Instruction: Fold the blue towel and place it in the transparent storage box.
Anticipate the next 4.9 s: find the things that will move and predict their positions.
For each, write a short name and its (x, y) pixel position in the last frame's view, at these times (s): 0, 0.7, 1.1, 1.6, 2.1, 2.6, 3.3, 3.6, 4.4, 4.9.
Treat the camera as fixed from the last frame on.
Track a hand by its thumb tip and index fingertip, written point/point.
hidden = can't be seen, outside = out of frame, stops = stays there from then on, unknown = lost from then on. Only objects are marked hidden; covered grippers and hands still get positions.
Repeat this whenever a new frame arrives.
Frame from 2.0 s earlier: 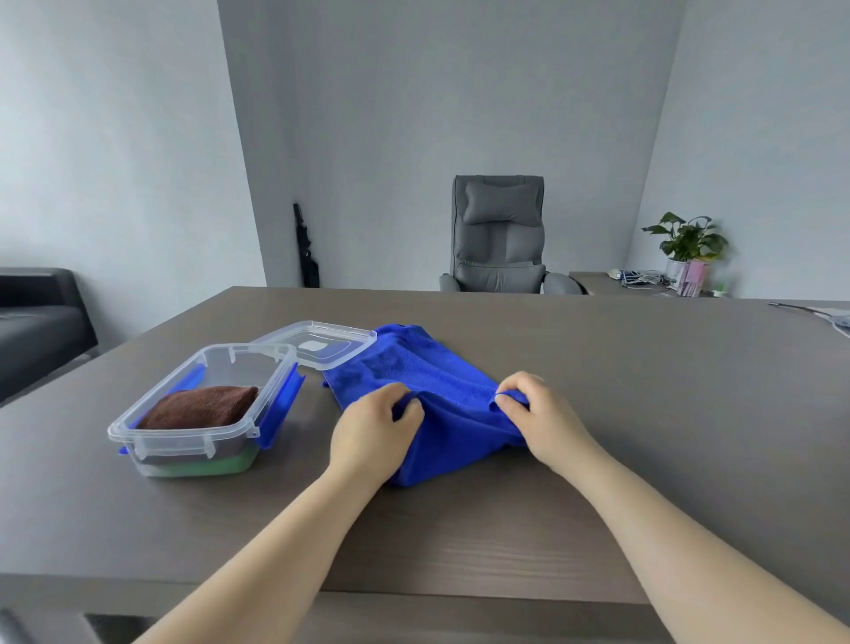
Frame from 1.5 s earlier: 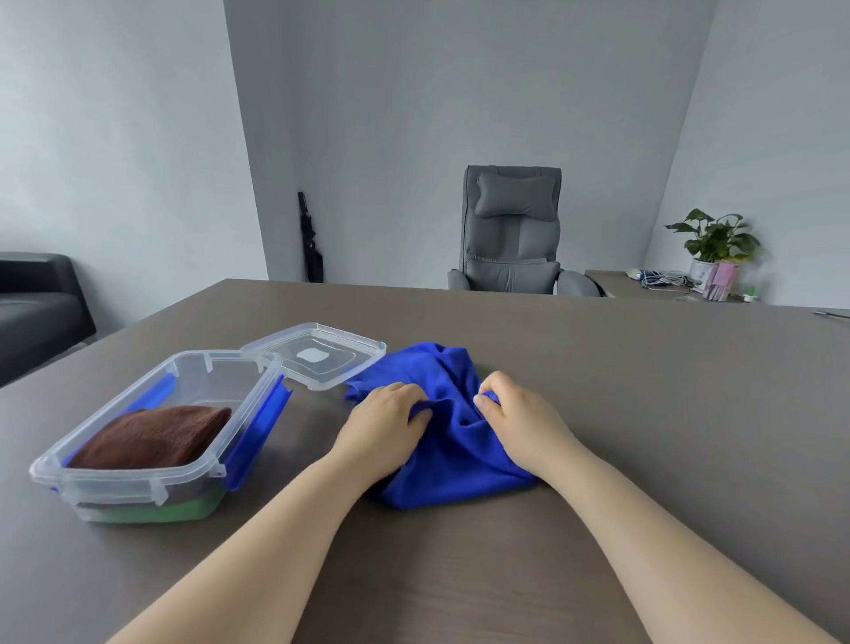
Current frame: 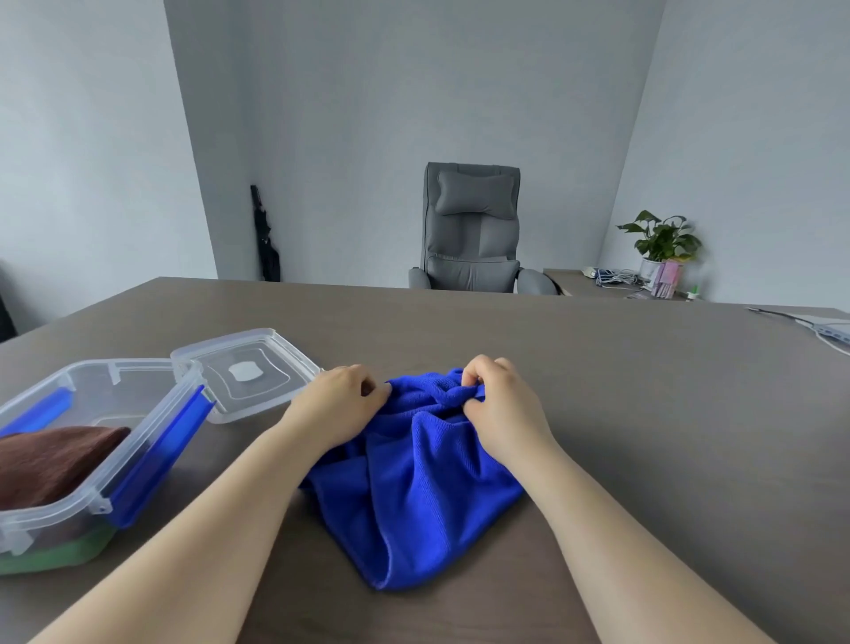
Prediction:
blue towel: (414, 471) (392, 497) (388, 481) (379, 481) (386, 478) (416, 453) (419, 461) (413, 446) (411, 466) (420, 463)
left hand: (386, 382)/(370, 401) (393, 389)/(394, 399) (337, 330)/(344, 320) (357, 320)/(362, 312) (379, 330)/(377, 371) (342, 387)/(312, 390) (379, 381)/(364, 379) (356, 367)/(327, 365) (402, 360)/(404, 322) (404, 375)/(423, 335)
right hand: (478, 395)/(466, 391) (433, 404)/(447, 371) (469, 385)/(452, 378) (413, 423)/(396, 417) (433, 392)/(419, 389) (502, 379)/(483, 377) (446, 383)/(429, 387) (484, 367)/(465, 366) (413, 374)/(403, 375) (441, 354)/(450, 354)

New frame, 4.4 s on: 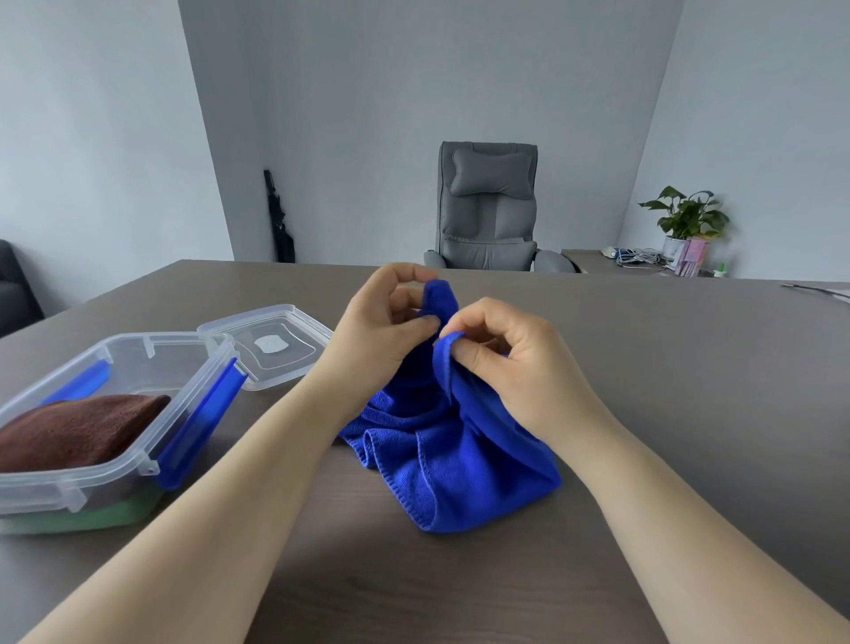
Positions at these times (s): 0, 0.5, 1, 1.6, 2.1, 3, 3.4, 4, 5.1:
blue towel: (449, 432) (457, 429) (462, 430) (454, 403) (487, 453) (461, 409) (452, 408) (462, 421) (450, 395)
left hand: (436, 328)/(437, 289) (437, 343)/(457, 302) (443, 352)/(457, 309) (363, 321)/(366, 320) (524, 376)/(524, 339) (414, 380)/(365, 378) (419, 355)/(393, 368) (381, 416)/(367, 421) (391, 355)/(395, 354)
right hand: (450, 339)/(442, 339) (476, 320)/(486, 320) (498, 314)/(493, 317) (568, 308)/(561, 325) (534, 300)/(530, 309) (568, 286)/(555, 294) (593, 293)/(583, 302) (586, 307)/(576, 319) (574, 308)/(565, 318)

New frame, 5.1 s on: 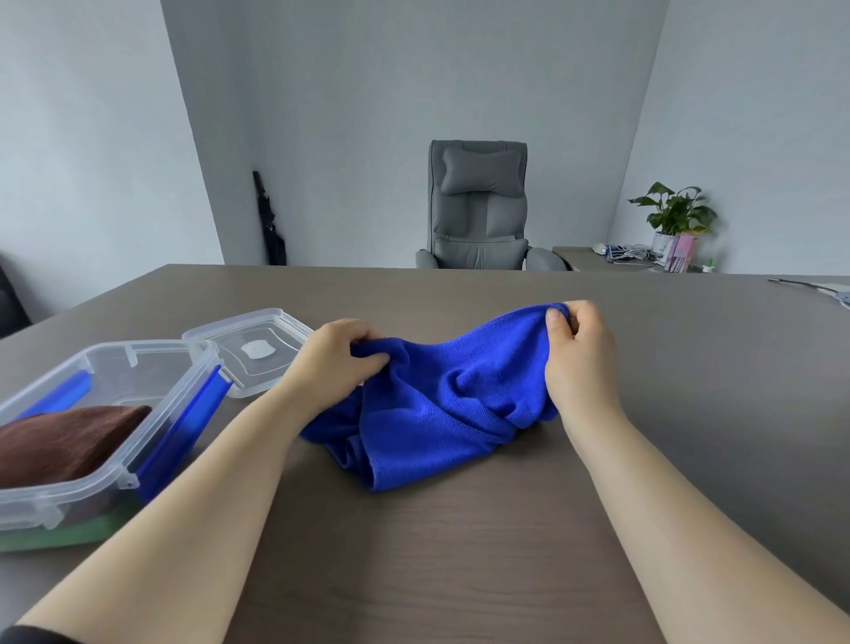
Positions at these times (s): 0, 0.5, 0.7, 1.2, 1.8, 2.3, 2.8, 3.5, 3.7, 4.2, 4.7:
blue towel: (438, 398) (434, 377) (435, 381) (439, 377) (491, 230) (514, 341) (478, 435) (466, 239) (463, 162) (468, 422) (476, 489)
left hand: (379, 359)/(382, 358) (348, 306)/(326, 297) (359, 313)/(359, 296) (355, 294)/(368, 302) outside outside (117, 40)/(91, 25) (325, 68)/(318, 79) (325, 65)/(324, 73) (308, 444)/(305, 448) (319, 467)/(336, 481)
right hand: (560, 308)/(551, 319) (581, 314)/(572, 309) (589, 311)/(580, 305) (597, 318)/(583, 304) outside outside outside (661, 93)/(644, 103) (648, 105)/(633, 116) (658, 461)/(632, 467) (669, 453)/(641, 464)

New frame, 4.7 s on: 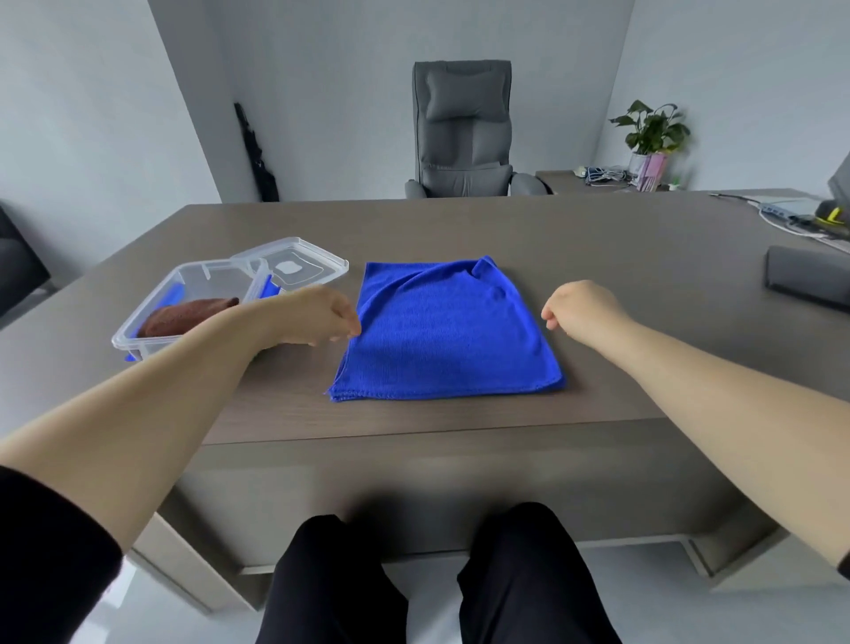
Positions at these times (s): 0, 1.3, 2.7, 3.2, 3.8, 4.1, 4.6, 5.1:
blue towel: (445, 332) (461, 361) (441, 351) (444, 359) (443, 353) (443, 354) (444, 355) (427, 378)
left hand: (352, 324)/(363, 330) (439, 275)/(438, 260) (353, 251)/(353, 248) (382, 251)/(391, 245) (403, 269)/(413, 262) (403, 260)/(411, 250) (418, 275)/(411, 259) (403, 281)/(406, 275)
right hand: (562, 307)/(549, 318) (504, 245)/(508, 264) (506, 233)/(514, 237) (496, 253)/(487, 256) (515, 249)/(507, 244) (504, 237)/(493, 228) (468, 270)/(485, 257) (462, 288)/(468, 262)

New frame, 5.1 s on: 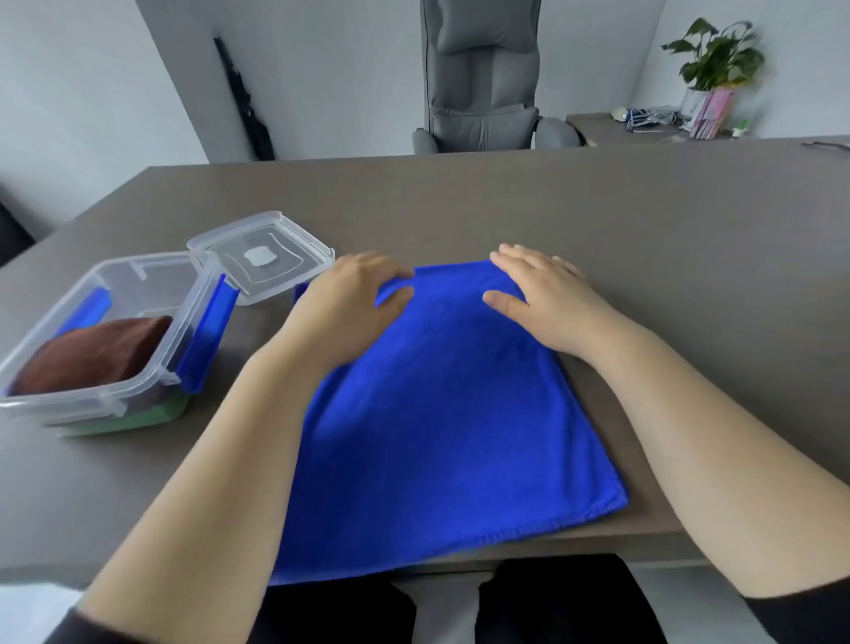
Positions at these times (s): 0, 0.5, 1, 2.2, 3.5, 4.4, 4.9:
blue towel: (438, 418) (428, 422) (444, 373) (444, 391) (452, 373) (448, 397) (445, 399)
left hand: (406, 286)/(410, 274) (395, 382)/(375, 337) (419, 338)/(407, 301) (277, 360)/(252, 417) (333, 285)/(329, 293) (280, 436)/(305, 423) (348, 372)/(370, 352)
right hand: (488, 292)/(495, 252) (516, 410)/(491, 374) (536, 377)/(517, 343) (599, 358)/(620, 401) (530, 280)/(532, 282) (623, 404)/(599, 404) (517, 354)/(491, 331)

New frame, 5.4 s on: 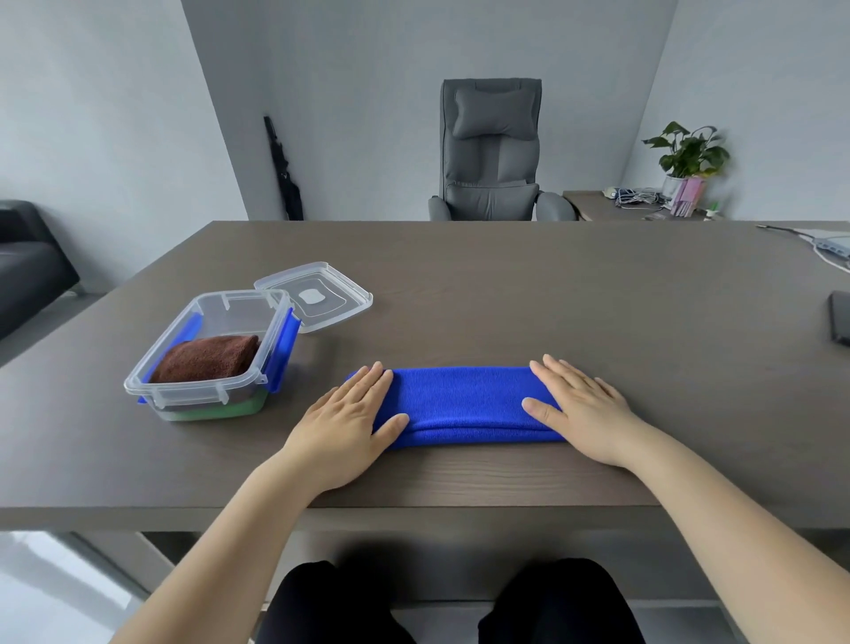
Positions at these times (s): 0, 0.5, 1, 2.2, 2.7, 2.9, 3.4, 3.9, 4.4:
blue towel: (465, 405) (465, 405) (461, 403) (420, 401) (446, 401) (471, 412) (480, 412) (480, 406) (479, 415)
left hand: (404, 412)/(389, 364) (519, 418)/(505, 403) (574, 409)/(577, 400) (460, 434)/(461, 422) (480, 479)/(449, 429) (459, 471)/(443, 412) (444, 470)/(464, 409) (447, 425)/(443, 424) (431, 385)/(404, 414)
right hand: (527, 400)/(530, 361) (561, 359)/(559, 365) (561, 362)/(572, 367) (436, 346)/(441, 355) (497, 394)/(498, 386) (513, 417)/(517, 391) (488, 494)/(490, 399) (506, 449)/(501, 412) (507, 372)/(516, 389)

